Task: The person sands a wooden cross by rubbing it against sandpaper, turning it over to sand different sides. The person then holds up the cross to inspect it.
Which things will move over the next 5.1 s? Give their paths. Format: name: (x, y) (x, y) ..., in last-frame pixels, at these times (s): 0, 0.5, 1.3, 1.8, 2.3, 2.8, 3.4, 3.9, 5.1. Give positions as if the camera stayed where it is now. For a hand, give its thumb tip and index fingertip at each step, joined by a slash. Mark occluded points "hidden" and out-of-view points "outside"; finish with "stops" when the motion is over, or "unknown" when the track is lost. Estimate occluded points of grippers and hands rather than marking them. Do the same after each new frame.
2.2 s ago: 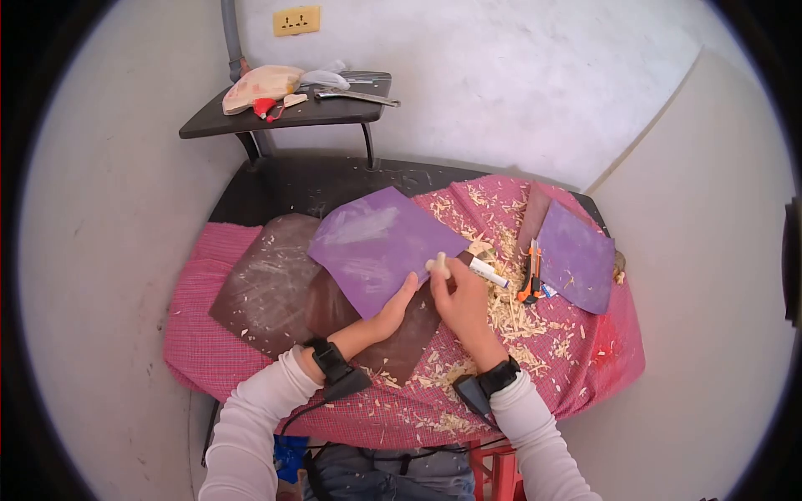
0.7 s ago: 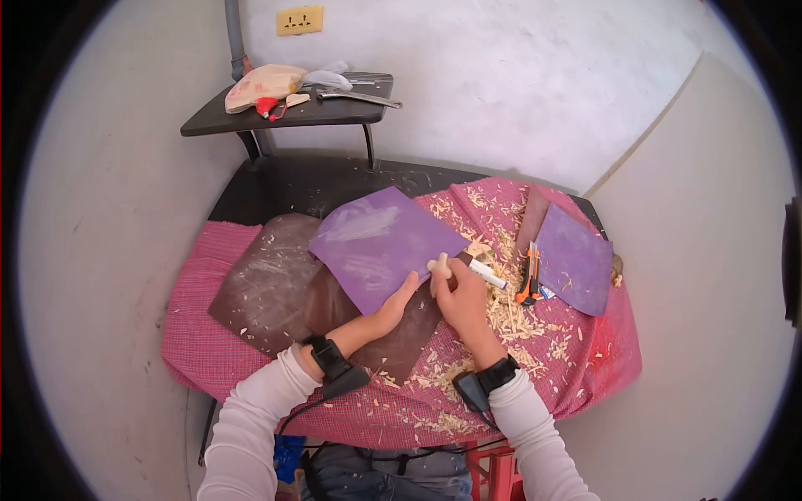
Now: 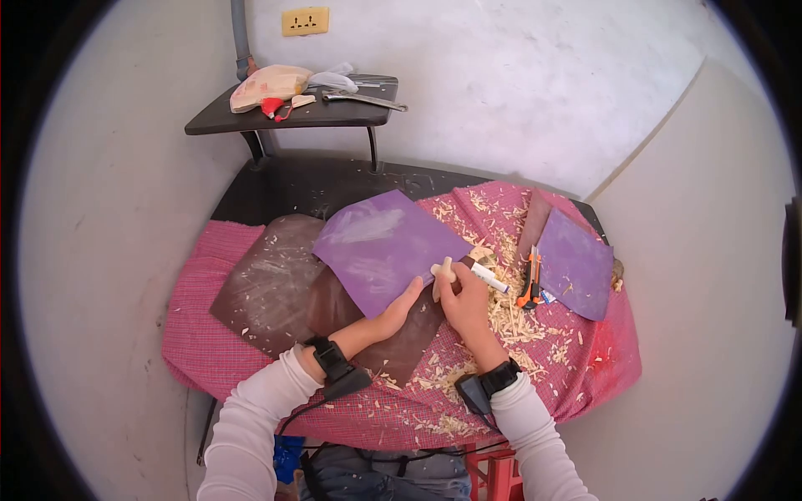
small wooden cross: (444, 271) (430, 283) (428, 283) (440, 275) (430, 285) (441, 274) (428, 286) (438, 276) (436, 281)
right hand: (442, 273)/(444, 277) (426, 286)/(430, 285) (425, 284)/(430, 286) (435, 278)/(442, 283) (426, 287)/(434, 292) (438, 274)/(446, 282) (425, 284)/(434, 292) stops

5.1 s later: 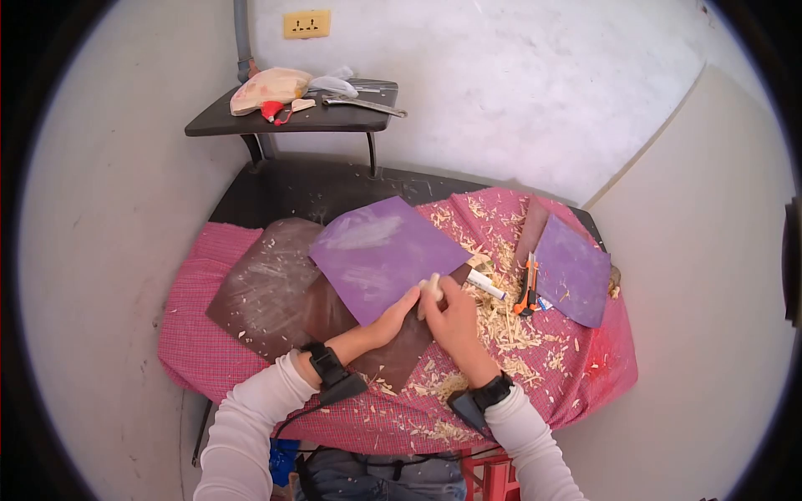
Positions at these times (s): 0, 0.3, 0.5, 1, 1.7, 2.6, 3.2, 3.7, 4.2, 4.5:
left hand: (415, 285)/(429, 288) (417, 284)/(433, 291) (412, 285)/(429, 289) (415, 286)/(433, 287) (416, 286)/(430, 288) (415, 288)/(431, 290) (412, 284)/(426, 281) (413, 295)/(429, 295) (410, 295)/(424, 299) (409, 299)/(420, 303)

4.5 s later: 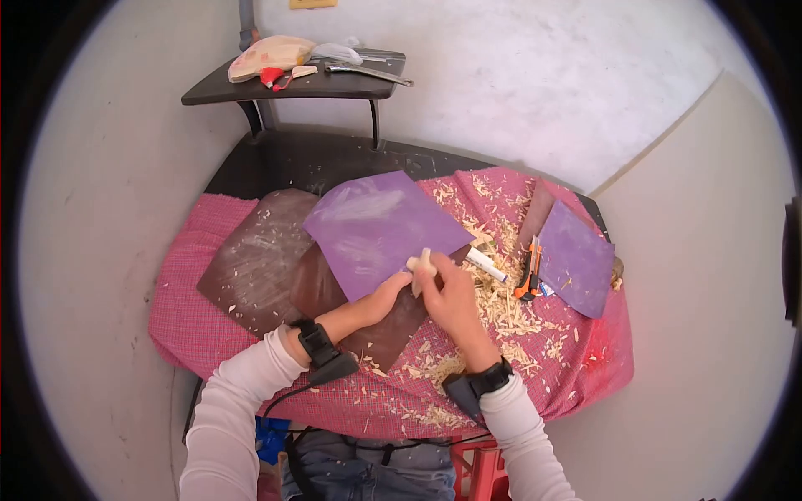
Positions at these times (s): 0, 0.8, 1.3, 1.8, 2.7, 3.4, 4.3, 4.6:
small wooden cross: (421, 266) (454, 255) (435, 257) (423, 258) (452, 242) (450, 256) (461, 263) (466, 265)
large scuffed purple sandpaper sheet: (377, 229) (371, 227) (370, 230) (364, 231) (358, 225) stops
left hand: (407, 277)/(418, 282) (385, 263)/(387, 271) (391, 263)/(401, 268) (394, 264)/(405, 269) (381, 256)/(387, 262) stops
right hand: (422, 266)/(426, 270) (471, 242)/(452, 243) (436, 259)/(433, 255) (428, 266)/(437, 243) (458, 246)/(455, 232) (458, 259)/(448, 245) (485, 240)/(452, 256) (493, 241)/(441, 237)

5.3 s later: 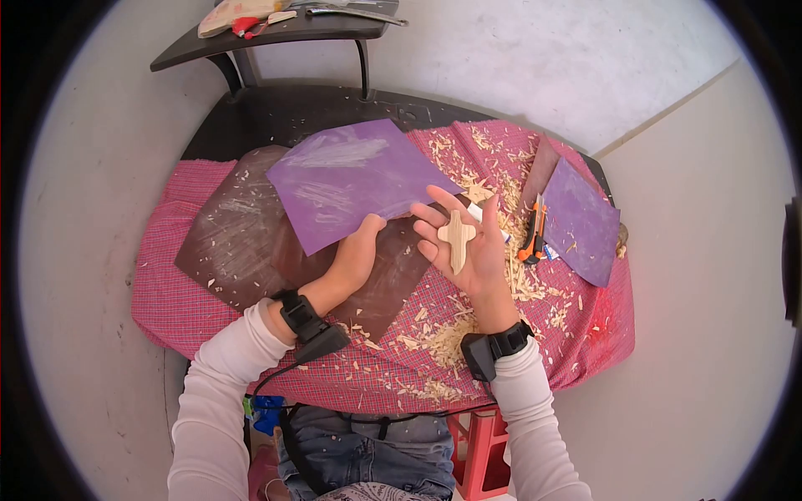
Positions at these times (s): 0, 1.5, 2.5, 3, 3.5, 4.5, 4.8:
small wooden cross: (456, 235) (458, 238) (459, 242) (453, 239) (457, 231) (440, 218) (441, 217)
large scuffed purple sandpaper sheet: (348, 180) (351, 181) (355, 181) (356, 186) (352, 185) (353, 176) (369, 182)
left hand: (375, 217)/(382, 227) (379, 222)/(398, 227) (385, 223)/(411, 220) (383, 226)/(405, 228) (374, 222)/(405, 229) (373, 202)/(394, 205) (396, 220)/(400, 217)
right hand: (497, 195)/(433, 187) (498, 196)/(434, 185) (506, 193)/(430, 203) (497, 196)/(429, 203) (481, 204)/(439, 193) (451, 221)/(426, 201) (440, 217)/(434, 208)

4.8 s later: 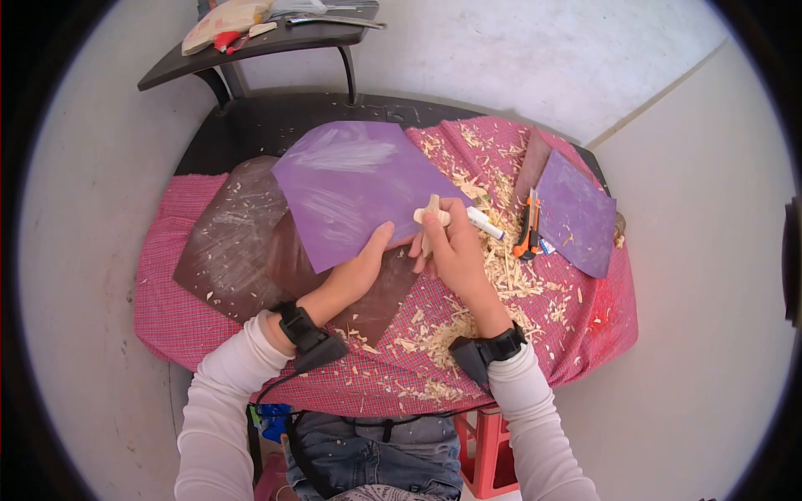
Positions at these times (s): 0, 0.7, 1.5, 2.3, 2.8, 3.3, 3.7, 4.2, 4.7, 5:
small wooden cross: (431, 218) (412, 223) (432, 207) (411, 227) hidden hidden hidden hidden hidden hidden
large scuffed purple sandpaper sheet: (357, 188) (378, 181) (384, 171) (381, 174) (384, 173) (378, 173) (380, 170) (385, 169) (378, 175) (377, 166)
left hand: (386, 225)/(391, 221) (396, 241)/(401, 240) (390, 234)/(402, 223) (389, 228)/(396, 220) (385, 230)/(388, 216) (386, 229)/(392, 218) (384, 226)/(388, 213) (384, 223)/(383, 210) (384, 228)/(387, 218) (382, 222)/(384, 211)
right hand: (429, 219)/(424, 210) (404, 229)/(414, 205) (422, 216)/(435, 194) (402, 233)/(410, 207) (426, 221)/(438, 199) (405, 232)/(415, 206) (420, 221)/(430, 196) (408, 230)/(422, 204) (419, 221)/(430, 197) (400, 234)/(407, 208)

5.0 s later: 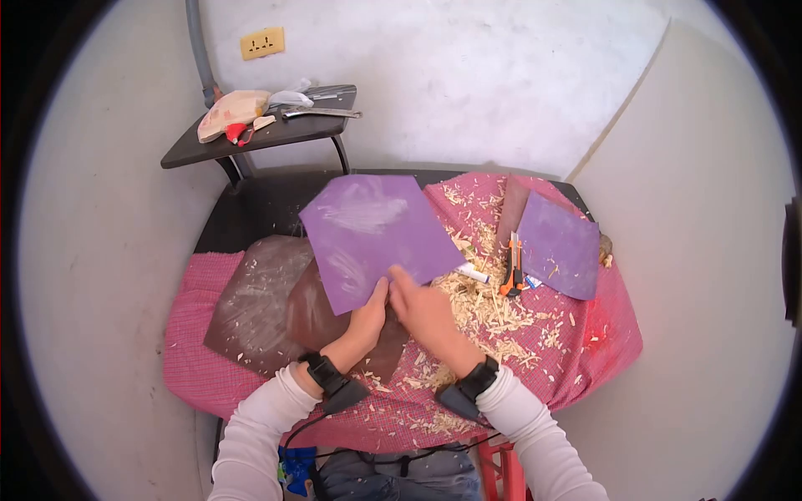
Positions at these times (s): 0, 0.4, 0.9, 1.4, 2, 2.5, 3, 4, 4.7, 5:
large scuffed purple sandpaper sheet: (372, 235) (373, 239) (378, 238) (375, 238) (385, 239) (380, 239) (382, 239) (383, 240) (382, 242) (389, 240)
left hand: (382, 282)/(383, 273) (381, 283)/(382, 274) (384, 284)/(385, 274) (383, 285)/(385, 278) (389, 288)/(394, 286) (386, 286)/(392, 280) (387, 285)/(387, 276) (388, 286)/(389, 279) stops
right hand: (396, 290)/(399, 268) (406, 284)/(413, 263) (408, 285)/(414, 264) (402, 288)/(408, 274) (397, 295)/(403, 286) (405, 285)/(410, 279) (417, 282)/(424, 276) (413, 283)/(420, 271) (404, 284)/(412, 276) (399, 291)/(403, 280)

